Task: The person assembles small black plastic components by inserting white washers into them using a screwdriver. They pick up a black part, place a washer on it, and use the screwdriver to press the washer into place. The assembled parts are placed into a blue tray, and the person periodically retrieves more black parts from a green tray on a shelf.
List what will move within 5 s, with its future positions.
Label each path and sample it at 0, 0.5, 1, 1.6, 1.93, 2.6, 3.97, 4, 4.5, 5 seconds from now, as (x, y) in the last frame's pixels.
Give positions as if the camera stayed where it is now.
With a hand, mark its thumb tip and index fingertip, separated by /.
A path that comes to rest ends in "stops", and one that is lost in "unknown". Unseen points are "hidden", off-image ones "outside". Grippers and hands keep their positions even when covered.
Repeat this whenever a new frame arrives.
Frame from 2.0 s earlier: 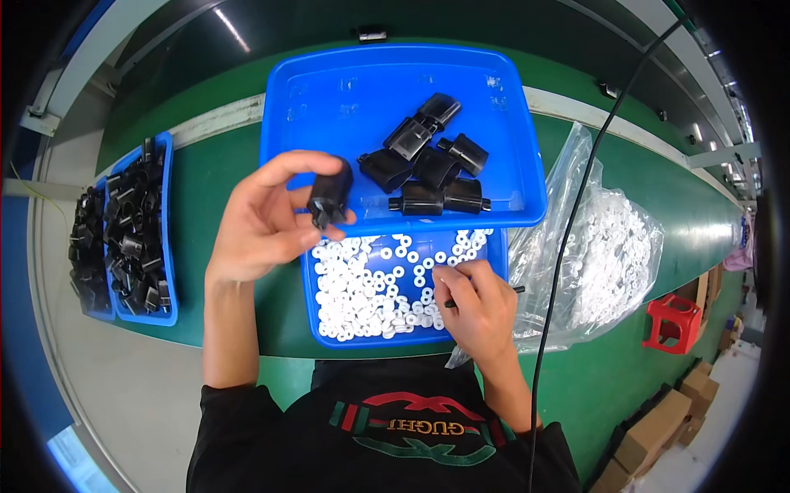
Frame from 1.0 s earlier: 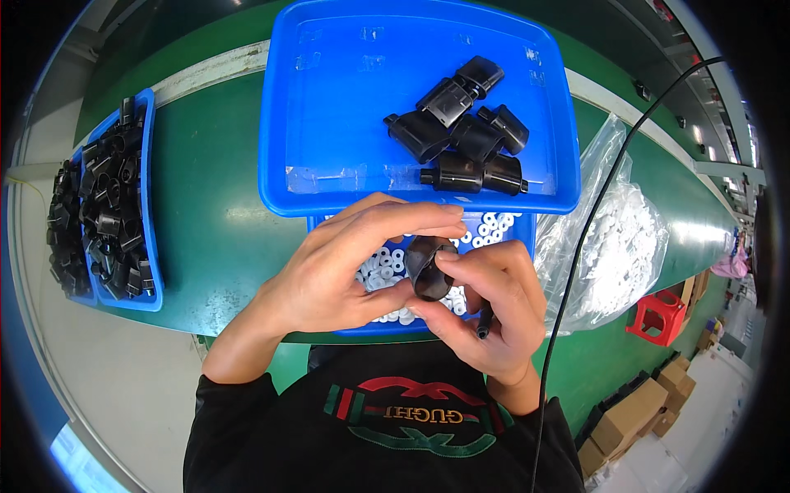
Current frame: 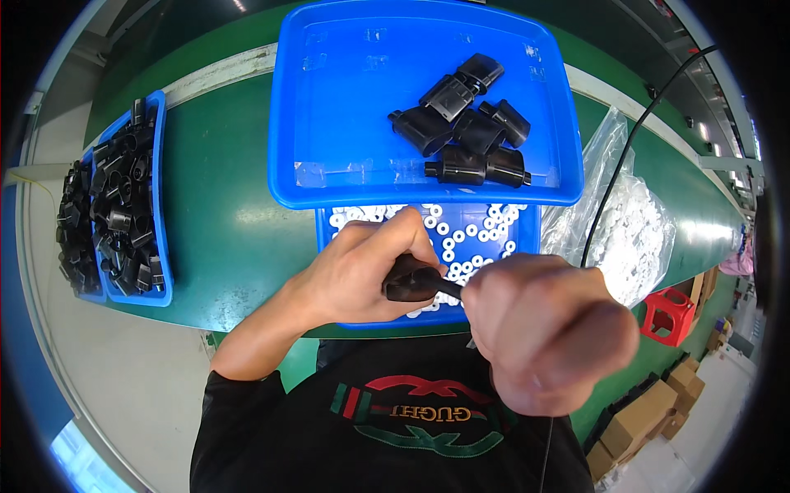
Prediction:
black rod tool: (449, 288) (470, 299) (489, 308) (535, 268) (522, 266) (528, 269) (475, 304) (473, 303) (479, 315) (474, 327)
black plastic housing: (411, 280) (414, 286) (383, 253) (381, 48) outside outside stops
black plastic housing: (422, 129) (422, 129) (422, 129) (422, 129) (422, 129) (421, 124) (428, 268) (430, 267) (441, 276) (440, 295)
white washer: hidden hidden hidden hidden hidden hidden (424, 258) (426, 257) (435, 271) (433, 268)
left hand: (431, 292)/(421, 261) (444, 306)/(417, 263) (405, 251)/(391, 223) (394, 66)/(352, 34) outside (416, 151)/(409, 91) (430, 279)/(447, 224) (430, 277)/(448, 222) (373, 221)/(387, 202) (369, 212)/(395, 210)
right hand: (507, 372)/(538, 386) (458, 346)/(473, 356) (484, 348)/(525, 365) (455, 258)/(458, 239) (449, 263)/(456, 257) (446, 273)/(461, 273) (418, 290)/(443, 246) (418, 287)/(443, 242) (432, 295)/(448, 252) (431, 306)/(446, 265)

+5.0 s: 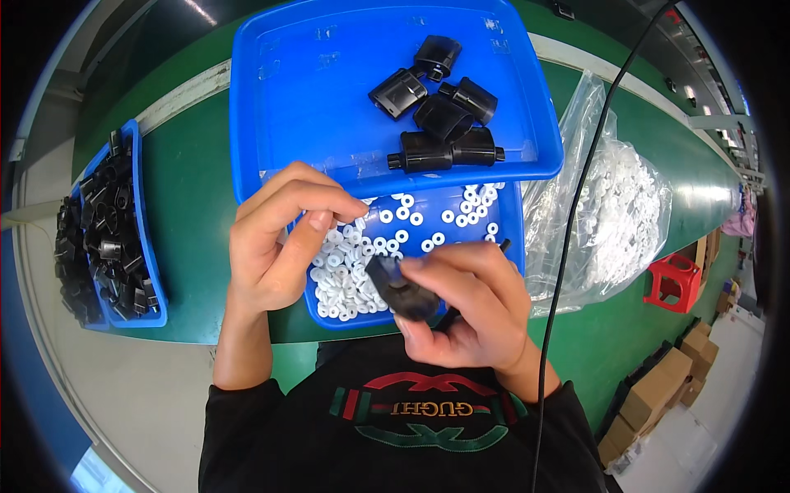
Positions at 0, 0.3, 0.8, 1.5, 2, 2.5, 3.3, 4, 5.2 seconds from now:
black rod tool: (449, 318) (446, 294) (504, 248) (422, 305) (388, 286) hidden hidden (533, 247) (483, 224)
black plastic housing: (401, 288) (401, 263) (392, 281) (384, 286) (384, 289) (369, 289) (373, 287) (345, 274) outside
left hand: (327, 211)/(354, 205) (329, 212)/(364, 187) (348, 288)/(399, 209) (411, 284)/(415, 263) (417, 293)/(408, 263) (406, 290)/(396, 262) (409, 284)/(395, 258) (380, 297)/(360, 216) (420, 65)/(422, 19)
right hand: (404, 299)/(407, 256) (403, 279)/(403, 239) (403, 298)/(395, 253) (659, 419)/(575, 390) (536, 358)/(496, 361) (478, 384)/(465, 362) (521, 334)/(481, 333) (433, 244)/(444, 229) (400, 244)/(413, 240)

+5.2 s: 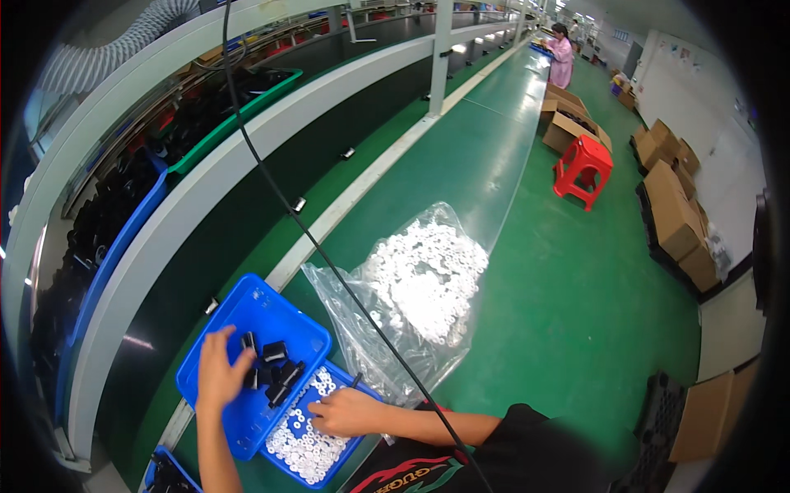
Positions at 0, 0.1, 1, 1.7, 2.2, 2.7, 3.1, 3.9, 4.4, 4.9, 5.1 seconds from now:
black rod tool: (355, 381) (355, 377) (359, 379) (318, 441) (323, 436) (293, 448) (267, 456) (262, 453) (301, 420) (337, 388) (350, 376)
black plastic housing: (249, 344) (248, 344) (280, 427) (296, 436) (301, 440) (302, 444) (295, 445) (297, 449) (298, 454) (272, 456) (270, 453)
left hand: (248, 353)/(231, 328) (267, 379)/(251, 352) (288, 439)/(266, 419) (296, 448)/(282, 434) (307, 451)/(289, 435) (311, 453)/(292, 433) (313, 453)/(289, 434) (317, 443)/(297, 439) (322, 447)/(298, 443) (296, 451)/(281, 449) (297, 450)/(279, 446)
right hand: (324, 427)/(329, 421) (325, 422)/(328, 417) (331, 416)/(326, 414) (310, 457)/(293, 440) (313, 450)/(289, 429) (309, 442)/(284, 430) (273, 458)/(295, 451) (277, 466)/(287, 462) (278, 460)/(294, 458) (328, 412)/(316, 415) (338, 411)/(325, 408)

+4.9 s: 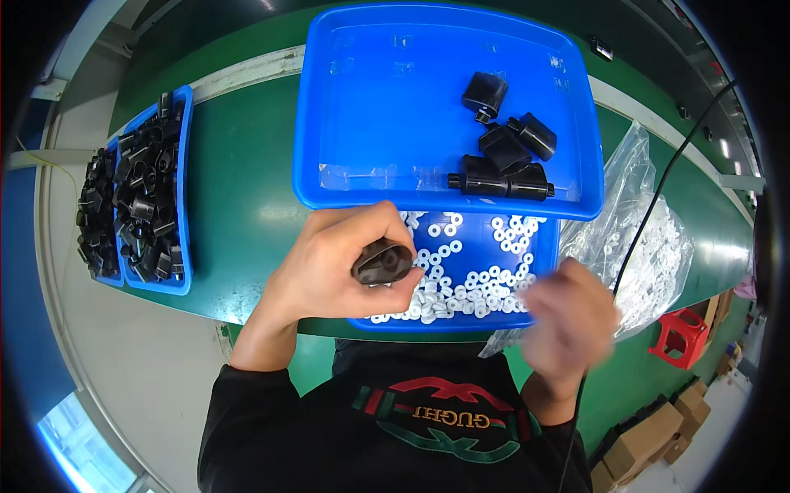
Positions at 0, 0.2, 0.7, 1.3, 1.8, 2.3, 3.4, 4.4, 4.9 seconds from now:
black rod tool: (556, 272) (568, 271) (556, 267) (547, 262) (539, 249) (549, 259) (518, 330) (530, 336) (458, 304)
black plastic housing: (381, 263) (393, 258) outside outside (542, 9) stops
black plastic housing: (484, 95) (484, 95) (484, 95) (484, 95) (476, 87) (403, 179) (434, 279) (428, 306) (423, 306)
left hand: (407, 275)/(398, 258) (407, 274)/(398, 248) (451, 13)/outside (475, 4)/outside (477, 117)/(470, 70) (393, 213)/(413, 142) (453, 287)/(464, 253) (432, 314)/(447, 289) (437, 327)/(446, 294)
right hand: (534, 296)/(526, 288) (496, 275)/(493, 258) (483, 267)/(487, 237) (487, 258)/(499, 225) (468, 264)/(464, 241) (472, 259)/(482, 239) (469, 294)/(465, 268) (461, 349)/(483, 296) (464, 397)/(522, 407)

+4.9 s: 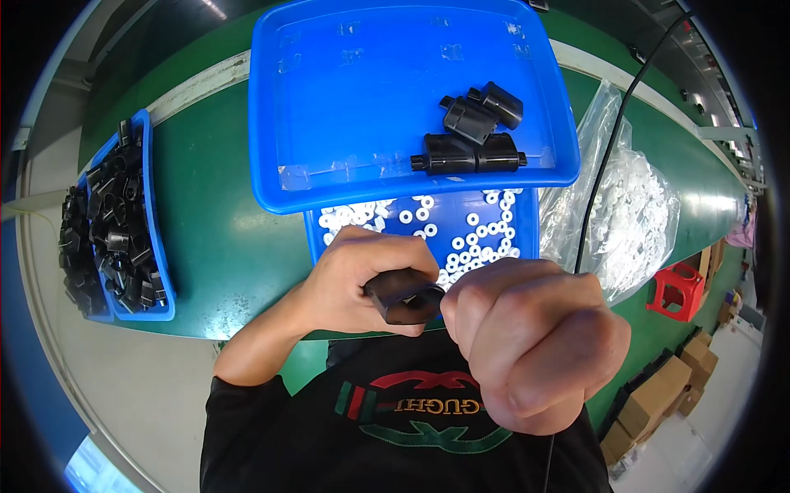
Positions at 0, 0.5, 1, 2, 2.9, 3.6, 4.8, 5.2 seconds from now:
black rod tool: (432, 296) (420, 305) (442, 296) (534, 340) (532, 360) (524, 303) hidden hidden
black plastic housing: (404, 297) (403, 300) (400, 286) (406, 290) (392, 285) (362, 296) (398, 261) (390, 277)
left hand: (422, 317)/(426, 282) (424, 324)/(424, 288) (418, 309)/(421, 278) (435, 305)/(418, 274) (423, 315)/(410, 284) (387, 303)/(383, 288) (360, 292)/(421, 243) (341, 246)/(422, 276)
right hand: (452, 393)/(515, 396) (443, 379)/(486, 395) (490, 382)/(536, 381) (456, 323)/(464, 348) (438, 335)/(462, 350) (572, 374)/(587, 390) (469, 233)/(479, 227) (484, 231)/(487, 218)

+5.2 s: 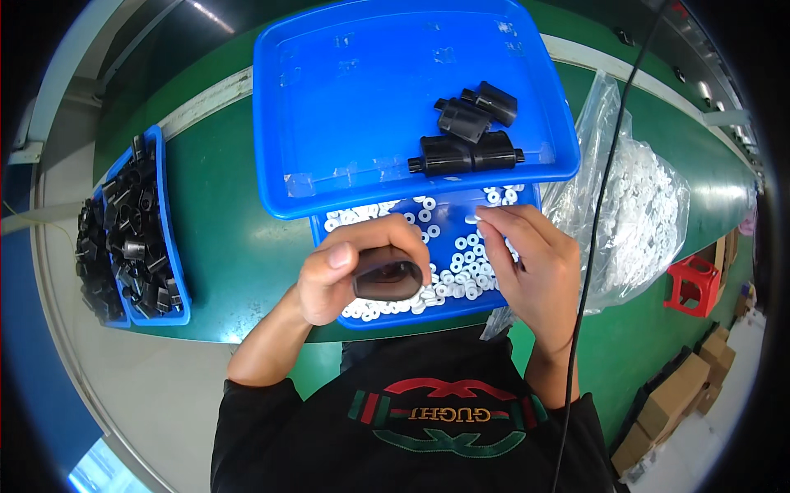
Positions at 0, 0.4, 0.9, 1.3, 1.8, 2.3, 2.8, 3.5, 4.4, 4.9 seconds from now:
black rod tool: hidden (543, 312) (499, 337) (497, 342) (494, 347) (496, 350) (482, 277) (412, 302) (540, 247) (551, 240)
black plastic housing: (386, 274) (410, 285) (412, 296) (431, 313) (425, 298) (425, 301) (407, 311) (416, 312) (358, 290) (361, 12)
white washer: (473, 219) (476, 280) hidden hidden hidden hidden hidden hidden hidden hidden
left hand: (335, 244)/(422, 274) (378, 258)/(427, 284) (355, 291)/(429, 289) (222, 334)/(319, 215) (317, 307)/(347, 228) (399, 341)/(402, 250) (426, 311)/(420, 286) (426, 310)/(417, 284) (369, 271)/(362, 264) (396, 20)/(359, 11)
right hand: (484, 229)/(485, 215) (471, 289)/(470, 262) (425, 319)/(420, 270) (440, 328)/(444, 286) (437, 320)/(430, 276) (439, 321)/(428, 277) (460, 328)/(457, 307) (419, 385)/(476, 390) (511, 316)/(524, 327) (475, 248)/(473, 228)

